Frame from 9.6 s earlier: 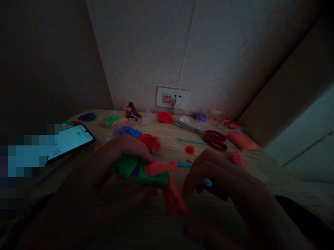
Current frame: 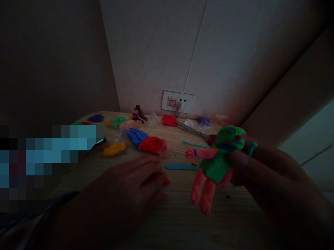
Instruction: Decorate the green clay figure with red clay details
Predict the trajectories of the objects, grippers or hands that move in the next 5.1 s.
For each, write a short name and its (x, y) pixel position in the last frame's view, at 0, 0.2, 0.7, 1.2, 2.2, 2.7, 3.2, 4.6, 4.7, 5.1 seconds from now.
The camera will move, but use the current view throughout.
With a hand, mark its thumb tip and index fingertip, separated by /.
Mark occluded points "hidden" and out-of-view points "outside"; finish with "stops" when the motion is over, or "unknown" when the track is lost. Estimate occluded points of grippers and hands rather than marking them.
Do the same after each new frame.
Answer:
green clay figure with pink limbs: (218, 165) (226, 156) (194, 198) (188, 203) (168, 192) (167, 189) (165, 196) (172, 211) stops
thin blue pointed sculpting tool: (252, 149) (264, 144) (221, 174) (215, 190) (213, 155) (199, 197) (199, 197) hidden hidden hidden
irregular red clay lump: (161, 180) (158, 179) (151, 171) (142, 161) stops
left hand: (165, 190)/(166, 185) (158, 189)/(164, 185) (141, 176)/(166, 159) unknown
right hand: (220, 152)/(212, 159) (232, 144)/(224, 160) (189, 180)/(195, 189) (178, 219)/(193, 195) (199, 161)/(194, 169) (198, 166)/(190, 170) (197, 153)/(194, 157) (187, 225)/(187, 201) (189, 228)/(187, 203) (183, 224)/(185, 213)

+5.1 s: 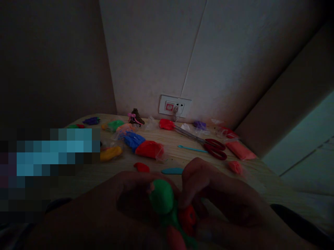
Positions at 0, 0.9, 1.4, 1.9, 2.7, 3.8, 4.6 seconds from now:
green clay figure with pink limbs: (170, 219) (168, 224) (168, 220) (167, 213) (175, 212) (162, 214) (161, 212)
small round red clay piece: hidden hidden hidden (172, 227) (162, 220) hidden (150, 220)
left hand: outside/(195, 209) (169, 245)/(181, 203) (171, 234)/(180, 197) (173, 231)/(175, 171) (163, 217)/(172, 161) (159, 204)/(164, 170) (162, 200)/(169, 173)
right hand: (181, 232)/(184, 220) (183, 237)/(179, 233) (180, 232)/(181, 227) unknown

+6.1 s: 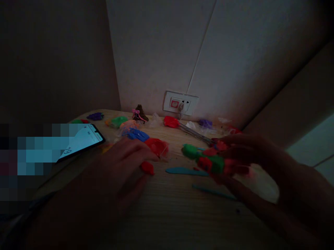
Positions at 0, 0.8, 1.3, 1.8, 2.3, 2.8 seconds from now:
green clay figure with pink limbs: (210, 161) (200, 144) (205, 144) stops
small round red clay piece: (204, 164) (196, 147) (208, 152) (201, 145) stops
irregular red clay lump: (147, 167) (151, 190) (150, 189) (149, 185) (156, 195) (166, 211)
left hand: (145, 170)/(157, 166) (150, 180)/(154, 197) (157, 185)/(156, 199) (154, 188)/(151, 196) (168, 232)/(163, 247) unknown
right hand: (219, 171)/(214, 149) (208, 148)/(204, 144) (215, 148)/(205, 138) (216, 182)/(200, 174) (179, 222)/(167, 217) (198, 210)/(183, 214)

